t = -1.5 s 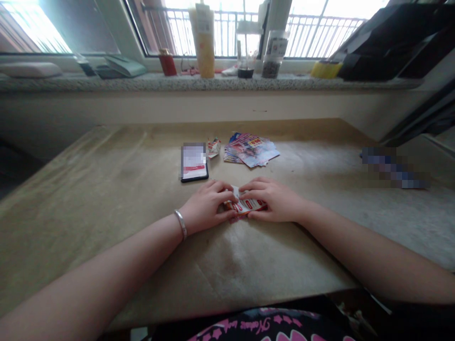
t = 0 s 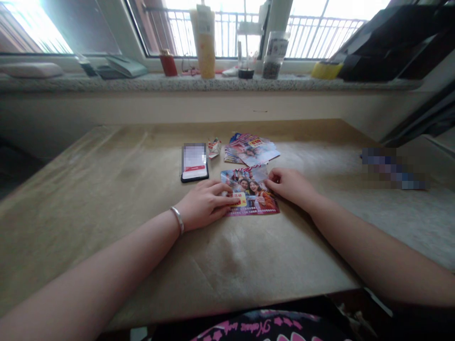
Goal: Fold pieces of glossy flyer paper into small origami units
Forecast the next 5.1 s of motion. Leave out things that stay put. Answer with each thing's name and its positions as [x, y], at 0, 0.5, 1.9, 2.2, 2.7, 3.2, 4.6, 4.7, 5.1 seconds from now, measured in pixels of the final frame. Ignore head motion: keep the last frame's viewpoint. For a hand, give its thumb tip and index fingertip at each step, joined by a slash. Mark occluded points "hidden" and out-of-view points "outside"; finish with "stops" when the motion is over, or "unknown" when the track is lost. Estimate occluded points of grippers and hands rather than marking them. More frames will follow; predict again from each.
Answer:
square glossy flyer sheet: [249, 191] [245, 195] [238, 194] [238, 194] [241, 197] [247, 205] [245, 204] stops
left hand: [230, 208]/[241, 202] [228, 205]/[238, 205] [225, 211]/[234, 193] [224, 211]/[234, 195] [228, 219]/[240, 203] [227, 216]/[238, 199] [231, 212]/[242, 203] [231, 211]/[242, 203] [227, 207]/[238, 200]
right hand: [266, 183]/[271, 186] [258, 196]/[243, 194] [257, 204]/[245, 202] [256, 202]/[249, 203] [264, 195]/[260, 199] [270, 192]/[270, 197] [252, 191]/[250, 192] [252, 195]/[251, 197] [253, 200]/[242, 199]

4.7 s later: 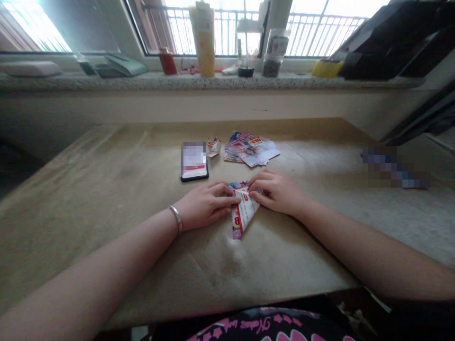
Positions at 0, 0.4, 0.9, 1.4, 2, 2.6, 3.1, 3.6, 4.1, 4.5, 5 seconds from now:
square glossy flyer sheet: [245, 204] [243, 204] [241, 201] [241, 202] [236, 200] stops
left hand: [230, 211]/[241, 202] [226, 207]/[238, 199] [225, 204]/[234, 197] [227, 204]/[234, 198] [231, 222]/[236, 197] [232, 207]/[238, 193] stops
right hand: [251, 195]/[250, 197] [253, 199]/[242, 198] [250, 205]/[238, 192] [252, 207]/[237, 195] [246, 208]/[235, 196] [248, 209]/[232, 193] [245, 205]/[233, 195] [245, 205]/[240, 198] [247, 203]/[242, 202] [249, 205]/[248, 208] [254, 210]/[254, 214]

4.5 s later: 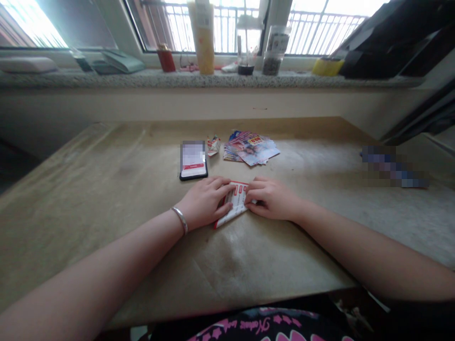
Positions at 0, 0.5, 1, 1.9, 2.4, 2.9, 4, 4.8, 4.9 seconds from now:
left hand: [233, 204]/[238, 189] [233, 204]/[237, 189] [233, 204]/[237, 188] [233, 205]/[241, 192] [232, 205]/[241, 192] [233, 205]/[241, 192] [233, 206]/[240, 193] [231, 200]/[236, 187] [229, 195]/[235, 186]
right hand: [248, 204]/[248, 207] [254, 209]/[253, 213] [256, 209]/[253, 213] [263, 207]/[260, 212] [272, 199]/[268, 205] [276, 196]/[271, 200] [284, 189]/[281, 192] [257, 205]/[246, 200] [255, 204]/[245, 199]

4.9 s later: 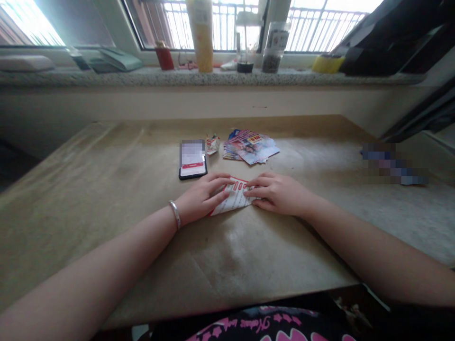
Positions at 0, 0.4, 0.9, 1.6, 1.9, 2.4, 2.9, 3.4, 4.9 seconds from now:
left hand: [228, 193]/[234, 185] [232, 201]/[240, 200] [231, 200]/[241, 199] [229, 200]/[241, 200] [225, 201]/[237, 200] [219, 200]/[232, 201] [211, 198]/[224, 203] [206, 201]/[219, 204] [192, 201]/[204, 208]
right hand: [254, 202]/[245, 197] [250, 200]/[241, 189] [250, 198]/[241, 187] [252, 197]/[245, 200] stops

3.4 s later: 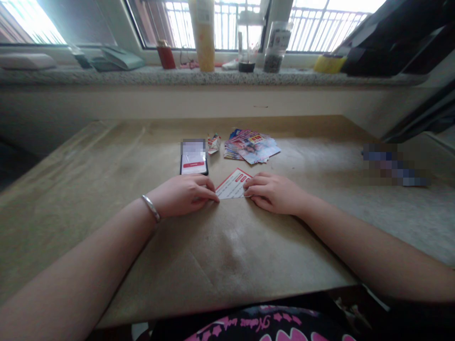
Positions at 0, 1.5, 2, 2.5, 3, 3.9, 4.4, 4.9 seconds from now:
square glossy flyer sheet: [237, 187] [237, 187] [237, 186] [238, 182] [240, 182] [238, 182] [238, 182] [237, 177]
left hand: [207, 200]/[219, 203] [192, 199]/[205, 207] [196, 198]/[199, 205] [221, 200]/[230, 198] [213, 205]/[217, 201] [213, 198]/[211, 198] [217, 194]/[221, 183] [214, 188]/[222, 170]
right hand: [255, 198]/[247, 199] [255, 198]/[246, 199] [255, 196]/[248, 199] [254, 193]/[245, 196] [276, 190]/[267, 196] [271, 187]/[267, 185] [261, 189]/[256, 180] [259, 183]/[259, 183]

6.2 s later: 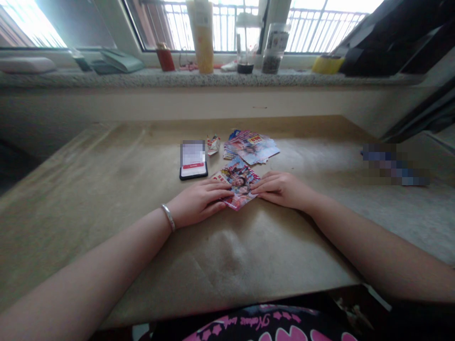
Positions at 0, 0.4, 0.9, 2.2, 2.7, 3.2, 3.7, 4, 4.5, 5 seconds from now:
square glossy flyer sheet: [239, 184] [236, 186] [234, 186] [230, 184] [229, 185] [229, 185] [229, 184] [229, 183] [233, 177] [233, 176]
left hand: [225, 204]/[234, 195] [226, 207]/[236, 198] [224, 209]/[236, 200] [223, 195]/[219, 199] [219, 191]/[214, 195] [217, 189]/[213, 194] [216, 189]/[216, 191] [219, 206]/[224, 196] [223, 199]/[227, 192] [222, 199]/[224, 192]
right hand: [260, 195]/[250, 197] [253, 199]/[245, 201] [255, 200]/[249, 204] [249, 198]/[243, 198] [247, 198]/[241, 200] [246, 195]/[237, 195] [246, 195]/[237, 196] [247, 195]/[237, 195] [252, 192]/[241, 192] [250, 191]/[239, 191]

